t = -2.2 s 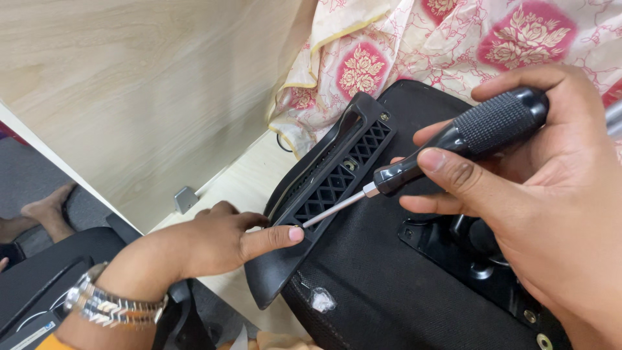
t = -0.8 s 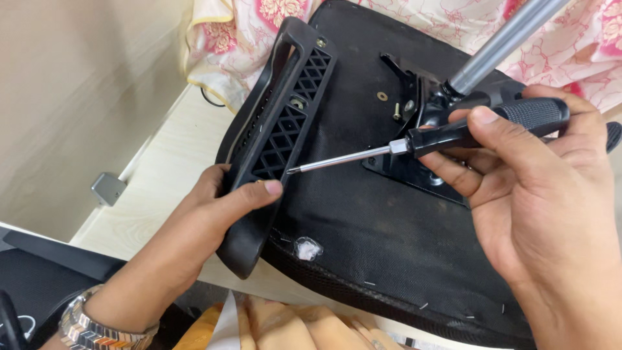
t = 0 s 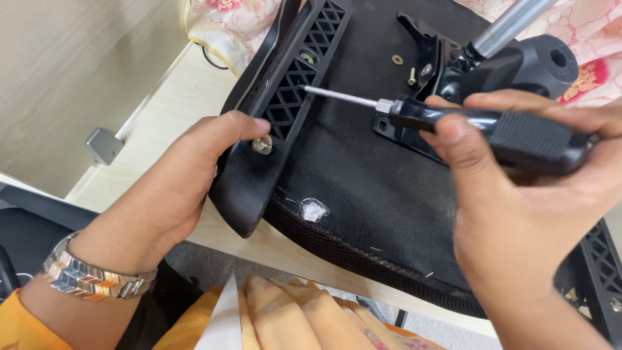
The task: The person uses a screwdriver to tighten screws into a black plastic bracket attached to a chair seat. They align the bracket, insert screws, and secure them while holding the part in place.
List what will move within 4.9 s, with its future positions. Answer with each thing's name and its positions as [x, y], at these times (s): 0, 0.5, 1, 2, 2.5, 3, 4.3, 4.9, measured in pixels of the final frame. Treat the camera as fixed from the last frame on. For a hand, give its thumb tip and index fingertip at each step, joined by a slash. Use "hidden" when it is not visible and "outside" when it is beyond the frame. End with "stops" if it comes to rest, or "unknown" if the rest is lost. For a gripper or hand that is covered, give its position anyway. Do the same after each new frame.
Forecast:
black-handled screwdriver: [430, 118] [427, 131] [376, 117] [331, 82] stops
black plastic lattice bracket: [287, 102] [284, 104] [288, 98] [279, 93] [276, 93] [277, 97] [276, 98] [281, 101]
left hand: [255, 120]/[272, 138] [266, 133]/[262, 144] [266, 108]/[264, 138] [225, 65]/[282, 95] [221, 61]/[284, 84] [225, 64]/[291, 94] [221, 56]/[290, 85] [226, 59]/[294, 86]
right hand: [452, 132]/[542, 116] [414, 156]/[504, 172] [369, 160]/[378, 149] [270, 151]/[249, 143] [255, 140]/[266, 130] [275, 153]/[259, 133] [271, 153]/[258, 120] [255, 159]/[282, 156]

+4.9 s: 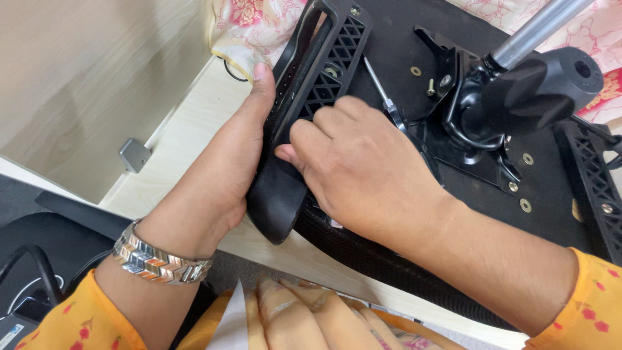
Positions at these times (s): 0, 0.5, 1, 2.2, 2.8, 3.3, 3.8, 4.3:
black plastic lattice bracket: [308, 105] [306, 102] [306, 108] [303, 115] [304, 111] [303, 109] [298, 111] [297, 115]
brass-colored screw: [289, 152] [288, 153] [293, 153] [297, 160] [295, 159] [296, 162] [292, 163] [288, 167]
left hand: [260, 66]/[320, 91] [261, 64]/[319, 92] [270, 120]/[291, 130] [265, 160]/[277, 155] [275, 158]/[277, 152] [271, 162]/[277, 154] [274, 162]/[272, 156] [269, 173]/[273, 158]
right hand: [286, 160]/[311, 157] [308, 152]/[297, 143] [285, 188]/[299, 123] [324, 176]/[305, 146] [312, 186]/[290, 150] [320, 186]/[292, 152] [318, 174]/[284, 149] [318, 181]/[283, 156]

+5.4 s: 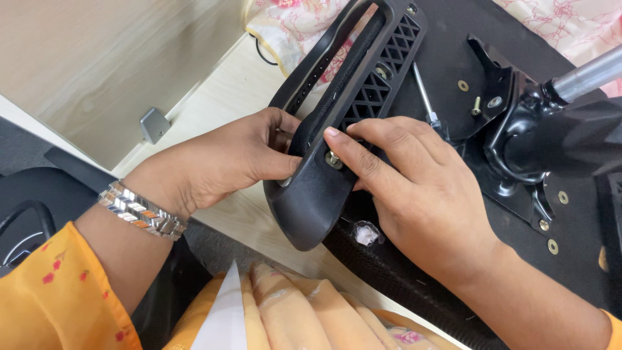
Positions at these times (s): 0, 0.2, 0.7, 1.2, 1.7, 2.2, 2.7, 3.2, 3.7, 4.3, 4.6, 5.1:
left hand: [307, 164]/[311, 138] [307, 163]/[308, 140] [308, 157]/[310, 136] [310, 153]/[309, 132] [304, 174]/[301, 143] [312, 179]/[300, 139] [307, 173]/[304, 136] [302, 165]/[308, 138] [302, 160]/[309, 138] [304, 154]/[314, 145] [301, 159]/[316, 146] [302, 162]/[316, 149]
right hand: [361, 181]/[332, 134] [361, 178]/[328, 132] [351, 169]/[335, 140] [346, 160]/[347, 144] [336, 177]/[339, 164] [335, 178]/[337, 165] [343, 214]/[322, 162] [347, 200]/[324, 160] [349, 198]/[331, 159] [347, 196]/[335, 150] [347, 197]/[335, 152] [345, 199]/[331, 154]

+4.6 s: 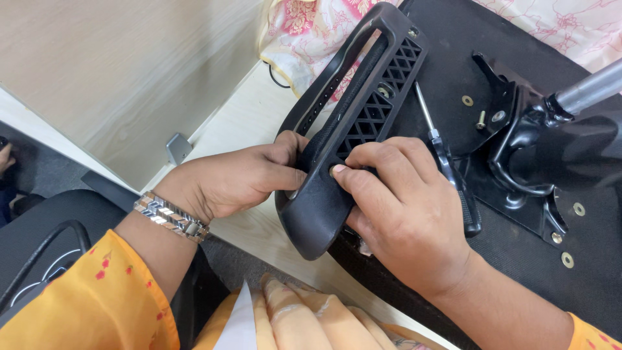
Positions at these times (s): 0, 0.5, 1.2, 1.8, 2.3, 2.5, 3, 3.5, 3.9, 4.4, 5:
left hand: [308, 178]/[324, 164] [310, 180]/[323, 167] [314, 179]/[319, 158] [319, 131]/[333, 152] [359, 144]/[359, 170] [355, 151]/[356, 181] [342, 139]/[352, 158] [341, 155]/[309, 161] [342, 165]/[334, 170] [337, 166]/[334, 171] [339, 164]/[327, 167]
right hand: [353, 214]/[338, 172] [350, 216]/[334, 174] [351, 216]/[331, 175] [329, 252]/[340, 167] [336, 260]/[339, 168] [336, 258]/[345, 165] [339, 258]/[344, 166] [343, 254]/[351, 166] [343, 256]/[357, 163] [338, 255]/[351, 153] [343, 254]/[354, 156]

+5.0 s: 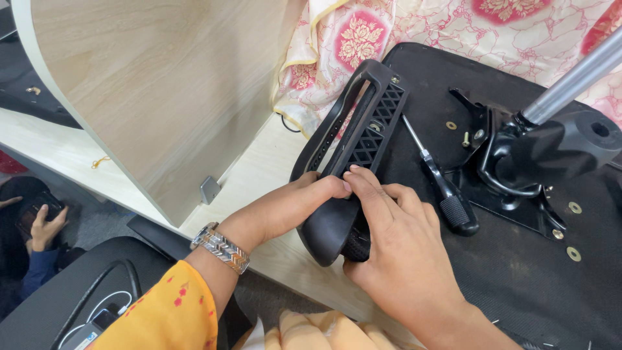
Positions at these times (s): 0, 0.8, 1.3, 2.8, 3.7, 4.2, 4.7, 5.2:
black-handled screwdriver: [435, 173] [435, 173] [470, 137] [431, 64] [459, 50] [452, 60] [437, 60] [434, 45]
left hand: [342, 185]/[333, 191] [331, 182]/[337, 191] [330, 180]/[333, 188] [342, 193]/[318, 186] [333, 200]/[344, 190] [332, 193]/[343, 189] stops
right hand: [355, 263]/[353, 177] [450, 160]/[457, 148] [485, 162]/[503, 126] outside outside [491, 1]/outside [442, 45]/outside [406, 37]/outside

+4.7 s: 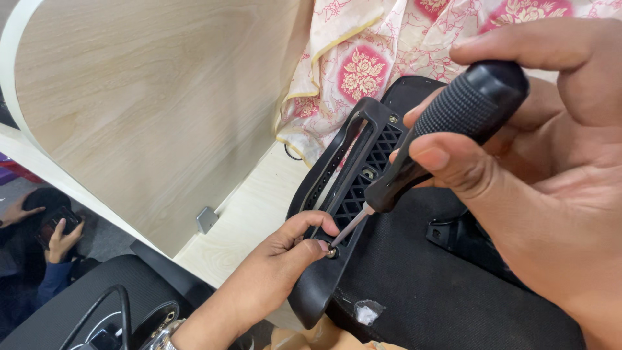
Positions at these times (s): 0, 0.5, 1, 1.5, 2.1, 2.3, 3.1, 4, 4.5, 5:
black-handled screwdriver: [413, 163] [407, 154] [383, 143] [379, 153] [363, 159] [380, 156] [374, 137] [396, 134] [374, 154] [386, 141]
black plastic lattice bracket: [346, 204] [340, 215] [330, 207] [333, 207] [329, 208] [331, 209] [335, 229] [328, 230] [319, 249] [328, 242]
brass-colored screw: [330, 252] [333, 255] [326, 255] [327, 255] [328, 256] [326, 258] [324, 257] [313, 262] stops
left hand: [322, 245]/[336, 238] [322, 250]/[335, 241] [321, 249]/[332, 238] [320, 250]/[332, 244] [319, 252]/[331, 245] [319, 253]/[332, 246] [315, 253]/[328, 237] [301, 248]/[294, 238] [303, 247]/[312, 238] [308, 255]/[316, 240]
right hand: [419, 147]/[477, 48] [382, 139]/[432, 87] [359, 145]/[376, 82] [361, 168]/[372, 79] [357, 196]/[355, 85] [358, 178]/[388, 87] [337, 178]/[342, 73] [353, 151]/[400, 47] [356, 198]/[336, 71] [343, 179]/[361, 52]

